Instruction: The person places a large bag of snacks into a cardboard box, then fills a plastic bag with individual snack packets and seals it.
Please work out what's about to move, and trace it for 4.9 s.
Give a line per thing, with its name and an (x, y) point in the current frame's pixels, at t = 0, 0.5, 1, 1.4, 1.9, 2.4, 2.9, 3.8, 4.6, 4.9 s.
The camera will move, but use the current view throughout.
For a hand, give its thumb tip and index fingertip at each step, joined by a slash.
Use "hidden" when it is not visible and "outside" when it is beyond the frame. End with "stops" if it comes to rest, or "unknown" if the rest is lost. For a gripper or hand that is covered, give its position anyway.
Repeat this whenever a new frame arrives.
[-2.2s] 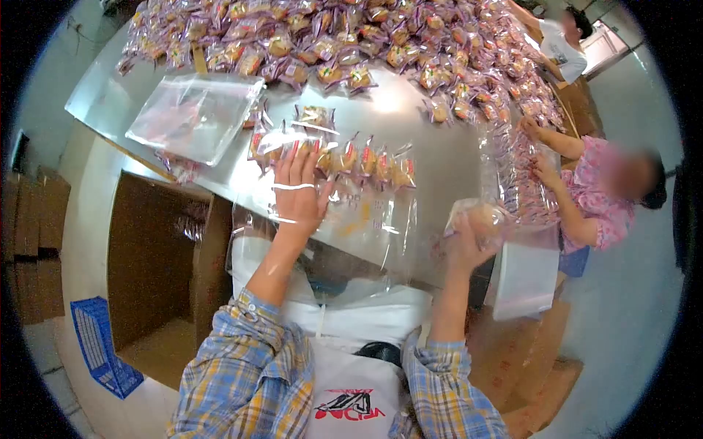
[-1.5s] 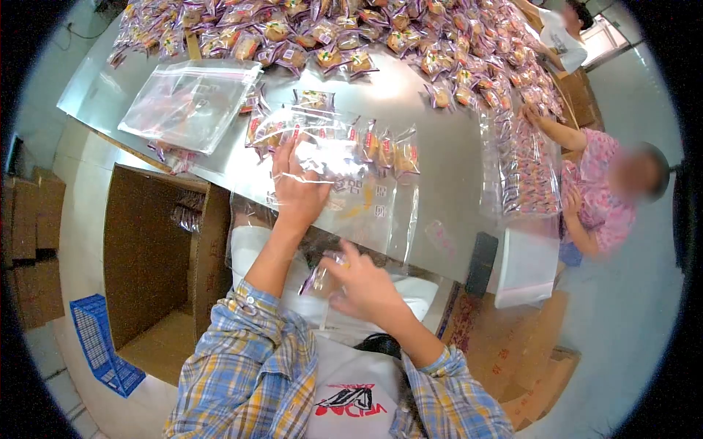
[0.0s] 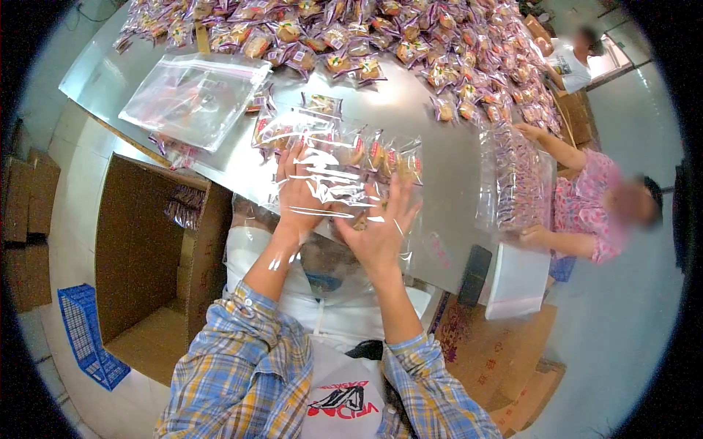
purple-edged snack packet: (347, 201) (345, 185) (341, 185) (343, 164) (344, 157) hidden hidden (374, 194) (380, 195) (380, 195)
purple-edged snack packet: hidden hidden (384, 207) (384, 207) hidden hidden hidden (370, 219) (376, 222) (378, 220)
left hand: (333, 183)/(325, 147) (328, 175)/(320, 146) (325, 176)/(316, 145) (325, 172)/(314, 145) (322, 169)/(311, 139) (319, 156)/(312, 134) (315, 155)/(314, 128) (335, 169)/(339, 133) (306, 163)/(304, 150) (299, 158)/(287, 142)
right hand: (338, 214)/(364, 189) (341, 200)/(364, 163) (318, 198)/(354, 160) (331, 174)/(358, 146) (335, 164)/(350, 141) (340, 163)/(349, 142) (333, 159)/(341, 133) (359, 208)/(368, 189) (364, 211)/(372, 194) (364, 211)/(372, 199)

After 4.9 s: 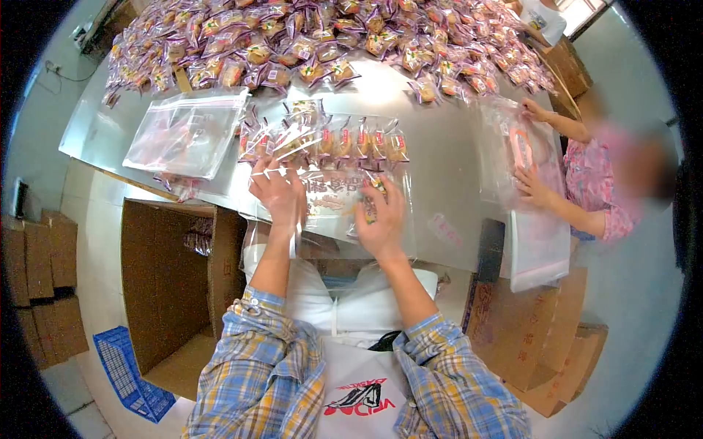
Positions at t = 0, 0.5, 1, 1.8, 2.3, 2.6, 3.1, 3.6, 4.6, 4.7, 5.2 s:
clear plastic bag with a row of snacks: (326, 191) (326, 192) (326, 189) (333, 184) (333, 181) (334, 182) (335, 185) (332, 185) (335, 183) stops
purple-edged snack packet: (373, 187) (375, 186) (377, 187) (381, 185) (381, 186) (379, 185) (370, 183) (360, 181) (336, 166) stops
purple-edged snack packet: (369, 210) (370, 212) (373, 212) (386, 204) (392, 202) (390, 200) hidden hidden (428, 194) stops
left hand: (290, 169)/(276, 156) (289, 168)/(273, 144) (293, 150)/(297, 122) (297, 144)/(298, 123) (307, 151)/(308, 127) (323, 154)/(321, 127) (323, 162)/(321, 139) (321, 163)/(319, 143) (325, 169)/(325, 140) (324, 168)/(324, 141) (319, 170)/(320, 143)
right hand: (361, 205)/(366, 192) (362, 206)/(368, 189) (364, 206)/(370, 187) (366, 207)/(372, 190) (366, 206)/(373, 188) (366, 206)/(372, 187) (373, 203)/(378, 176) (349, 199)/(364, 180) (328, 185)/(338, 160) stops

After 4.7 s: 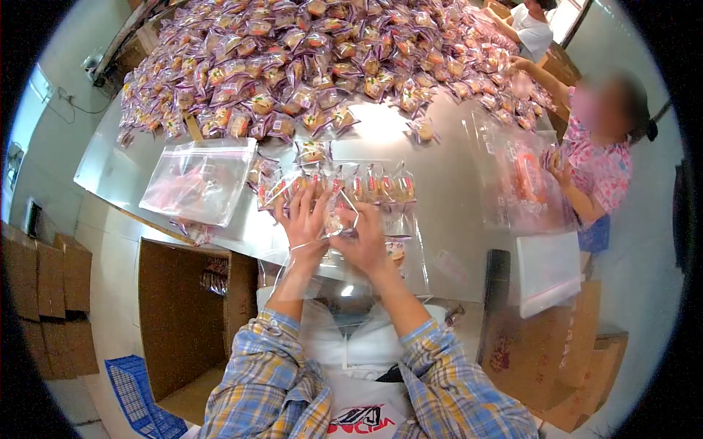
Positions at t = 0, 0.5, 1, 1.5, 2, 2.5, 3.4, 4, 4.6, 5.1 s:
clear plastic bag with a row of snacks: (341, 230) (343, 230) (341, 228) (341, 227) (346, 227) (347, 224) (336, 222) (335, 223) (333, 218) (330, 212)
purple-edged snack packet: (342, 215) (342, 219) (349, 212) (353, 205) (346, 199) (338, 184) hidden hidden hidden hidden
left hand: (329, 216)/(328, 190) (325, 217)/(324, 192) (327, 213)/(319, 191) (326, 211)/(315, 194) (331, 206)/(316, 200) (326, 201)/(311, 193) (318, 193)/(310, 179) (312, 195)/(303, 173) (327, 193)/(323, 162) (332, 183)/(321, 164)
right hand: (332, 233)/(341, 211) (333, 235)/(343, 206) (342, 222)/(356, 201) (347, 221)/(358, 196) (336, 210)/(347, 190) (338, 197)/(334, 175) (334, 191)/(327, 170) (326, 192)/(324, 171) (348, 180)/(345, 157) (346, 179)/(341, 159)

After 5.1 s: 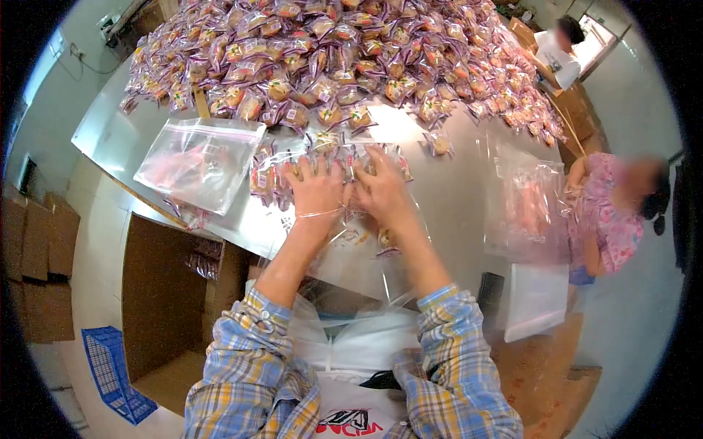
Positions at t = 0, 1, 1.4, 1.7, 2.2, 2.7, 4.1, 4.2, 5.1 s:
clear plastic bag with a row of snacks: (335, 215) (340, 222) (345, 240) (351, 241) (352, 253) (349, 254) (370, 251) (370, 248) (370, 243)
purple-edged snack packet: (386, 239) (394, 246) (398, 249) (405, 250) (374, 271) (316, 249) (309, 243) stops
left hand: (342, 185)/(333, 164) (349, 201)/(351, 171) (363, 291)/(371, 278) (309, 332)/(291, 325) (296, 309)/(292, 296) (294, 318)/(283, 297) (318, 325)/(305, 306) (318, 326)/(303, 307) (362, 336)/(357, 317)
right hand: (357, 184)/(355, 162) (364, 204)/(370, 175) (381, 269)/(403, 237) (397, 258)/(417, 230) (358, 273)/(378, 241) (303, 258)/(322, 223) (315, 272)/(318, 238) (323, 276)/(324, 241) (321, 264)/(314, 238)

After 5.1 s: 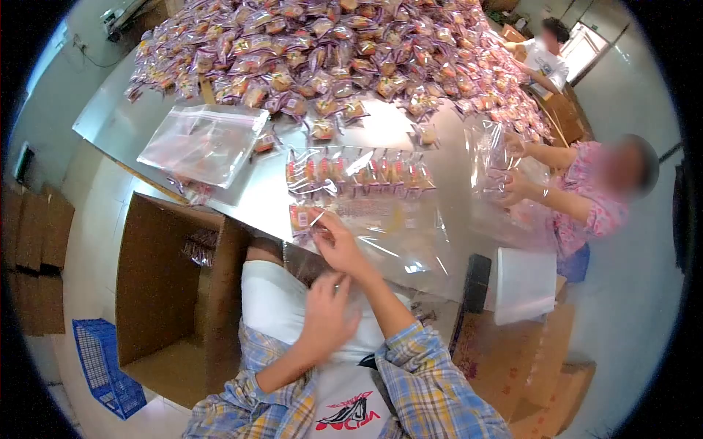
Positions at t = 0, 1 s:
left hand: (355, 303)/(350, 283) (322, 242)/(301, 219)
right hand: (316, 235)/(310, 210) (314, 260)/(310, 233)

